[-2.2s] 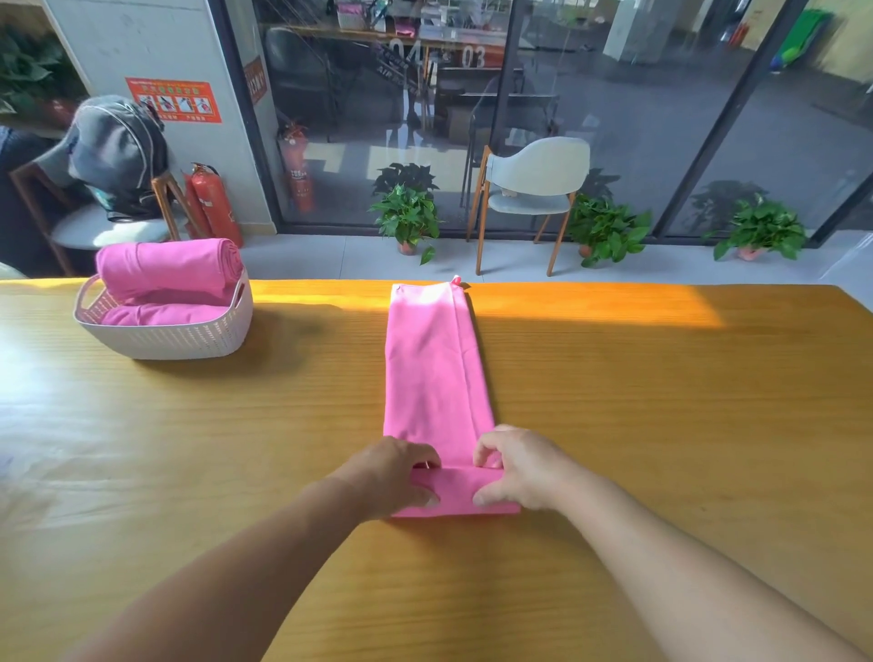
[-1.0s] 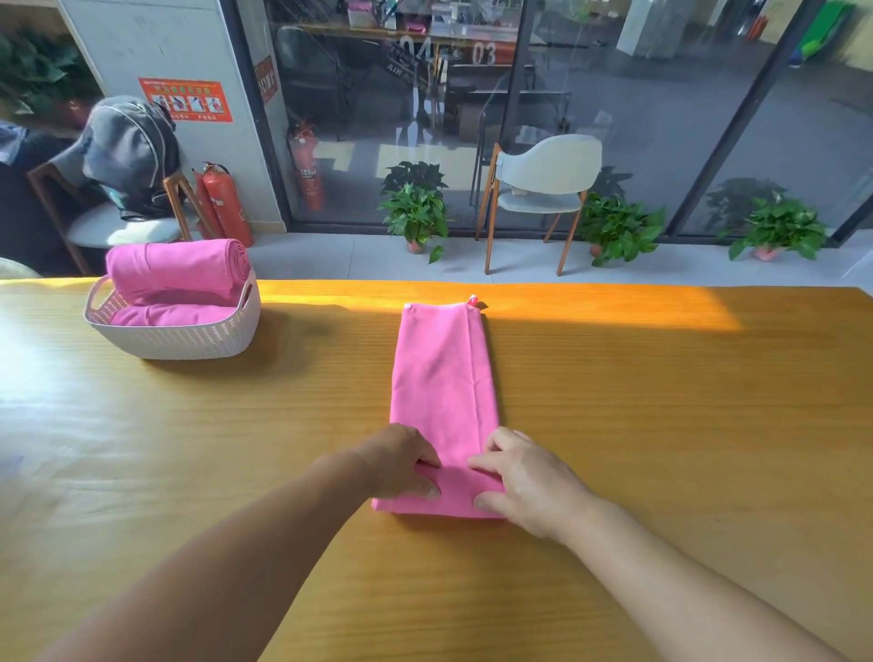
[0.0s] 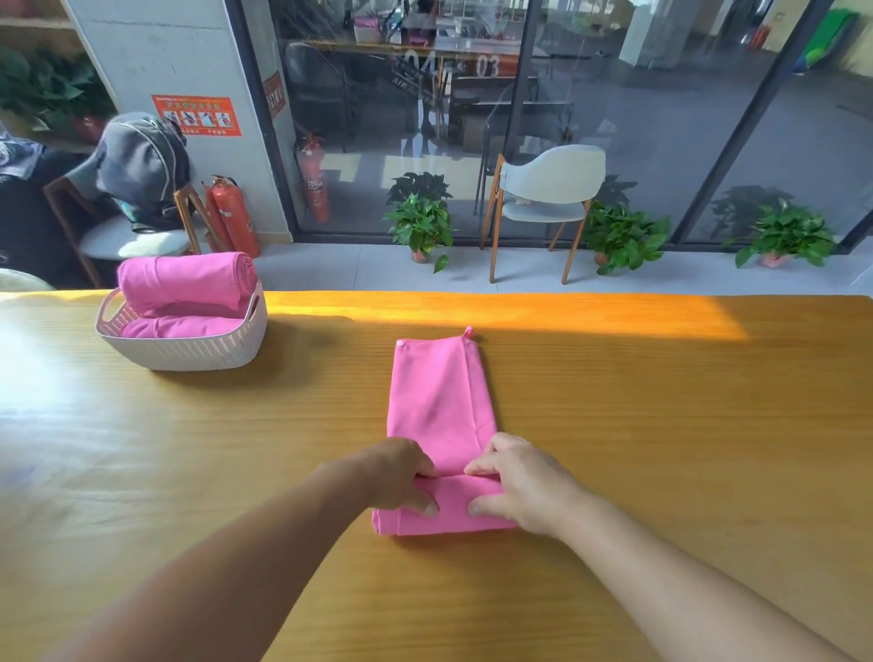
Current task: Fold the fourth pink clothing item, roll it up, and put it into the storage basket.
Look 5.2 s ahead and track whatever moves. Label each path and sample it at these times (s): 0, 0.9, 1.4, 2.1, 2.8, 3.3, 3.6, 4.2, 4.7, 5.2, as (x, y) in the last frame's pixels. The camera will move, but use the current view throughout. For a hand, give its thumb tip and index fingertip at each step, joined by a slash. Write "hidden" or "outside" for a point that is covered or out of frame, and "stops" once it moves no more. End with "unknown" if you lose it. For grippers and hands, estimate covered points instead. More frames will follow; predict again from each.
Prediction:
pink garment with strap loop: (441, 444) (440, 422) (438, 435) (437, 428) (443, 400) (455, 385) (458, 377) (456, 375) (431, 406) (403, 440)
left hand: (434, 508)/(426, 492) (434, 483)/(435, 459) (441, 465)/(448, 437) (440, 448)/(443, 428) (445, 408)/(437, 399) (452, 396)/(451, 380) (454, 381)/(456, 351) (462, 398)/(464, 341) (454, 407)/(421, 381) (425, 437)/(388, 409)
right hand: (466, 504)/(461, 468) (472, 468)/(462, 438) (475, 490)/(476, 463) (467, 474)/(461, 429) (463, 427)/(467, 399) (469, 387)/(471, 371) (466, 375)/(470, 363) (473, 393)/(479, 377) (462, 397)/(461, 402) (459, 416)/(449, 415)

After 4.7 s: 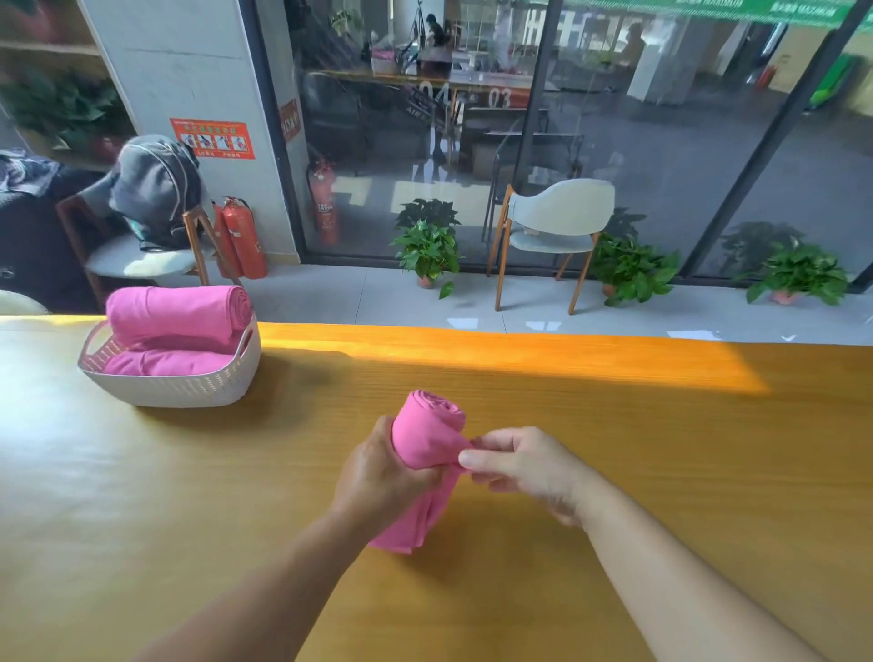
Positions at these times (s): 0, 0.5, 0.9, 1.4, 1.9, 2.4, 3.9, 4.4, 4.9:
pink garment with strap loop: (424, 467) (395, 503) (374, 533) (389, 560) (380, 545) (375, 519) (179, 403) (151, 319) (167, 348)
left hand: (450, 469)/(415, 435) (416, 507)/(376, 471) (397, 528)/(351, 494) (405, 591)/(395, 526) (376, 593)/(389, 509) (400, 512)/(385, 472) (64, 385)/(60, 412) (52, 298)/(60, 294) (85, 335)/(85, 329)
right hand: (459, 459)/(458, 463) (455, 484)/(444, 482) (464, 469)/(461, 483) (356, 490)/(359, 498) (408, 465)/(416, 459) (413, 440)/(413, 454) (205, 399)/(221, 381) (166, 301)/(191, 331) (178, 337)/(201, 359)

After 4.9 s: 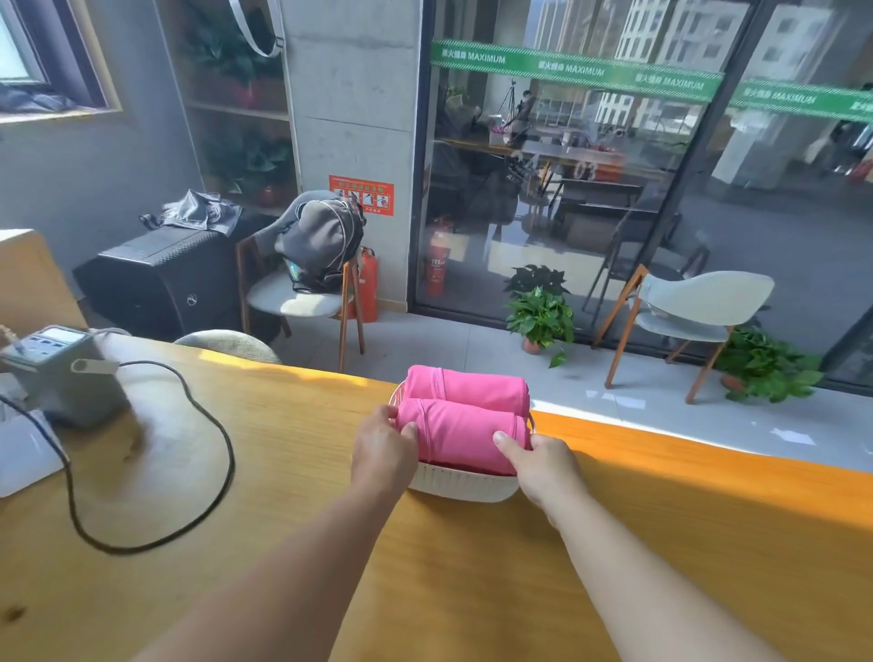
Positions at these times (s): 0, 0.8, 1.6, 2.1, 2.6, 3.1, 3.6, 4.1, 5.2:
pink garment with strap loop: (461, 435) (459, 436) (459, 436) (459, 436) (459, 436) (461, 432) (470, 407) (469, 419) (464, 435)
rolled pink garment: (467, 388) (471, 386) (468, 358) (468, 378) (470, 379) (476, 375) stops
left hand: (410, 418)/(395, 406) (416, 364)/(414, 388) (419, 329)/(410, 335) (419, 362)/(407, 350) (413, 370)/(393, 359) (415, 388)/(411, 411) (423, 368)/(414, 373) (423, 366)/(411, 376) (405, 384)/(390, 389)
right hand: (496, 432)/(506, 456) (519, 366)/(514, 391) (519, 346)/(521, 364) (508, 383)/(513, 395) (514, 383)/(519, 402) (499, 412)/(512, 442) (511, 382)/(525, 414) (506, 400)/(515, 420) (523, 394)/(521, 431)

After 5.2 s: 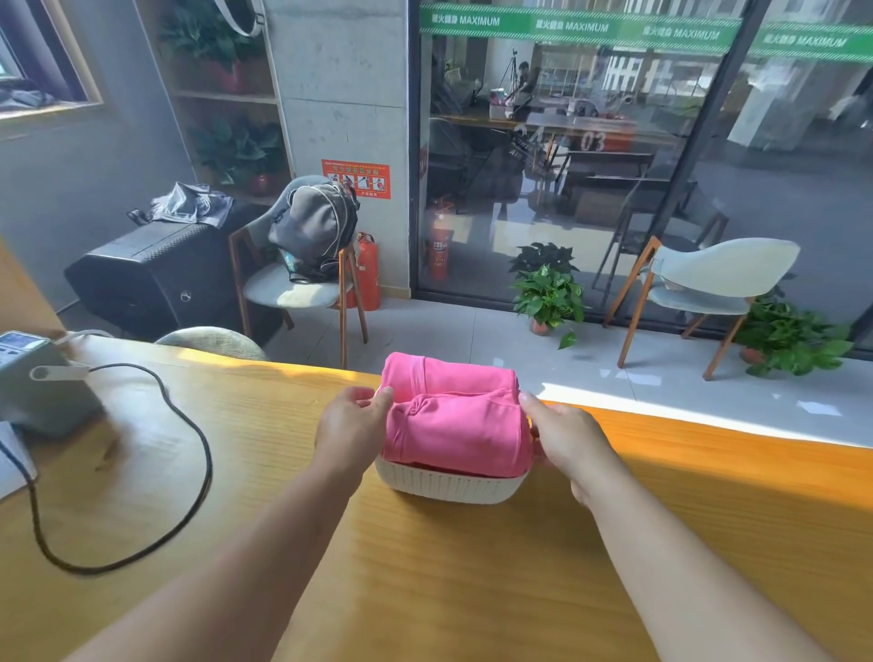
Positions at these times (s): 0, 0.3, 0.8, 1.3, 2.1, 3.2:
pink garment with strap loop: (456, 434) (454, 435) (457, 414) (455, 428) stops
left hand: (385, 382)/(372, 386) (395, 375)/(382, 405) (392, 394)/(387, 365) (392, 405)/(385, 387) (394, 405)/(383, 397) (397, 370)/(384, 357)
right hand: (518, 387)/(518, 428) (513, 372)/(520, 406) (509, 407)/(515, 405) (511, 428)/(521, 429) (498, 422)/(509, 423) (525, 382)/(527, 381)

